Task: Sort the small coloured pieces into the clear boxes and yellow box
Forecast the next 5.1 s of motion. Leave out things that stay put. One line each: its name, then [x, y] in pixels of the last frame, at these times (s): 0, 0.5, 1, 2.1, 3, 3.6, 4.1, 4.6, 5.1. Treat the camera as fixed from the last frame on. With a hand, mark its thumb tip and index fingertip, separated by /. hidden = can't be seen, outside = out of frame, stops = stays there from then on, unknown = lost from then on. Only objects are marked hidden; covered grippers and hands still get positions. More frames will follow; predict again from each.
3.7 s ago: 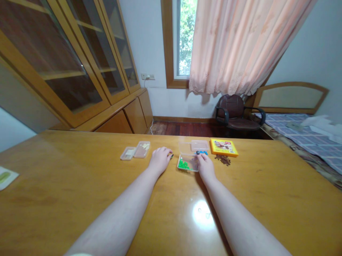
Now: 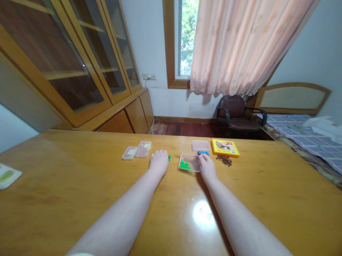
left hand: [167, 155]/[165, 156] [164, 156]/[164, 157] [166, 156]/[164, 156] [173, 155]/[173, 156] [164, 154]/[166, 154] [165, 154]/[167, 154] [168, 153]/[168, 153] [172, 154]/[173, 153] [167, 158]/[167, 158]

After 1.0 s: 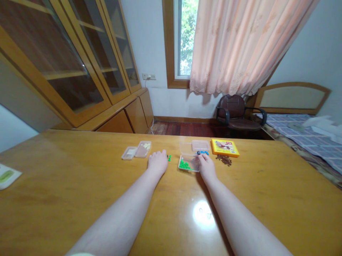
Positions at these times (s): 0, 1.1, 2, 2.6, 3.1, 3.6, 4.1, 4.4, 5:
bunch of small green pieces: [169, 158] [169, 158] [169, 158] [169, 158] [169, 158] [169, 158] [170, 157] [172, 157] [177, 157]
left hand: [166, 156]/[163, 156] [173, 155]/[173, 156] [164, 154]/[165, 154] [165, 154]/[167, 154] [167, 153]/[168, 153] [172, 154]/[172, 153] [167, 158]/[167, 158] [171, 160]/[169, 159] [177, 158]/[176, 157]

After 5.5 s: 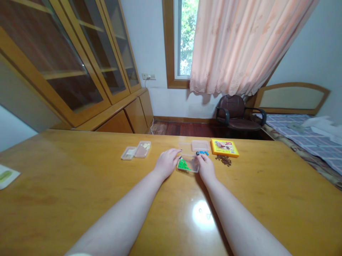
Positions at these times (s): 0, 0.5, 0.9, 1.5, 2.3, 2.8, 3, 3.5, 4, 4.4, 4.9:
left hand: [179, 157]/[181, 152] [172, 161]/[172, 160] [172, 160]/[172, 160] [174, 155]/[176, 153] [177, 155]/[177, 153] [170, 155]/[168, 153] [169, 156]/[167, 156] [165, 153]/[163, 154] [180, 160]/[180, 154] [183, 174]/[177, 143] [182, 170]/[180, 152]

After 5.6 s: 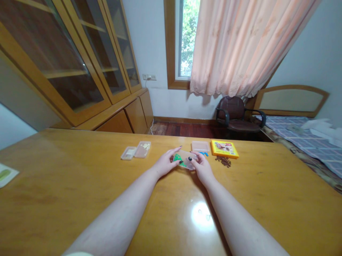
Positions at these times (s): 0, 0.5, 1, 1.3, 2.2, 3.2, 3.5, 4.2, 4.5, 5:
clear hinged plastic box: [185, 160] [185, 161] [181, 154] [159, 147] [157, 149] stops
clear hinged plastic box: [200, 146] [200, 146] [200, 146] [200, 146] [200, 146] [201, 149] [199, 151] [196, 154] [194, 155] [185, 156]
pile of small blue pieces: [204, 154] [204, 154] [204, 154] [204, 154] [204, 154] [199, 158] [196, 160] [194, 162] [192, 164] [191, 163]
left hand: [179, 162]/[181, 147] [179, 163]/[183, 150] [179, 162]/[176, 147] [161, 151]/[155, 142] [170, 156]/[167, 146] [170, 157]/[167, 147] unknown
right hand: [190, 159]/[191, 153] [187, 163]/[189, 155] [195, 155]/[193, 154] [202, 153]/[197, 155] [196, 158]/[204, 147] [200, 158]/[203, 150] [201, 157]/[204, 151] [199, 157]/[204, 151] [196, 159]/[201, 153] [188, 163]/[193, 155]

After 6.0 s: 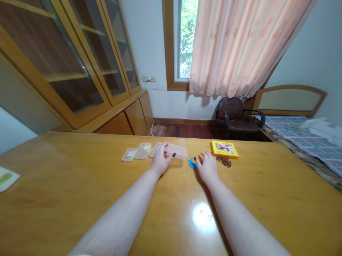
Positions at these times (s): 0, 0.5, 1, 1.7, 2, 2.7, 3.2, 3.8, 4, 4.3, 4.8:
clear hinged plastic box: [177, 151] [177, 152] [182, 156] [182, 155] [185, 156] [187, 161] stops
pile of small blue pieces: [192, 164] [190, 167] [188, 171] stops
left hand: [174, 153]/[169, 143] [174, 153]/[169, 143] [179, 160]/[174, 146] [179, 161]/[175, 146] [179, 160]/[176, 148] [181, 164]/[179, 154] [185, 164]/[184, 154] [187, 163]/[184, 151] [187, 163]/[182, 148] [188, 165]/[182, 149] [184, 162]/[180, 146]
right hand: [195, 159]/[200, 155] [180, 179]/[179, 163] [196, 154]/[189, 152] [186, 163]/[186, 152] [187, 162]/[190, 153] [188, 164]/[193, 154] [191, 163]/[194, 155] [192, 163]/[196, 154] [192, 163]/[198, 153] [194, 161]/[198, 154] [198, 156]/[197, 154]

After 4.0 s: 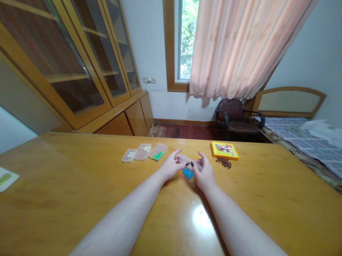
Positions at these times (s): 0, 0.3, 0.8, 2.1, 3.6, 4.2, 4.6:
clear hinged plastic box: [188, 160] [188, 160] [189, 160] [190, 160] [193, 163] [188, 170] [194, 162]
left hand: [187, 164]/[182, 150] [188, 166]/[182, 150] [184, 163]/[180, 147] [183, 159]/[181, 152] [179, 165]/[178, 165] [183, 161]/[184, 161] [180, 162]/[181, 160]
right hand: [192, 164]/[198, 154] [194, 162]/[198, 155] [198, 157]/[197, 155] [206, 153]/[196, 155] [201, 155]/[198, 155] [195, 157]/[191, 158] [205, 154]/[201, 154]

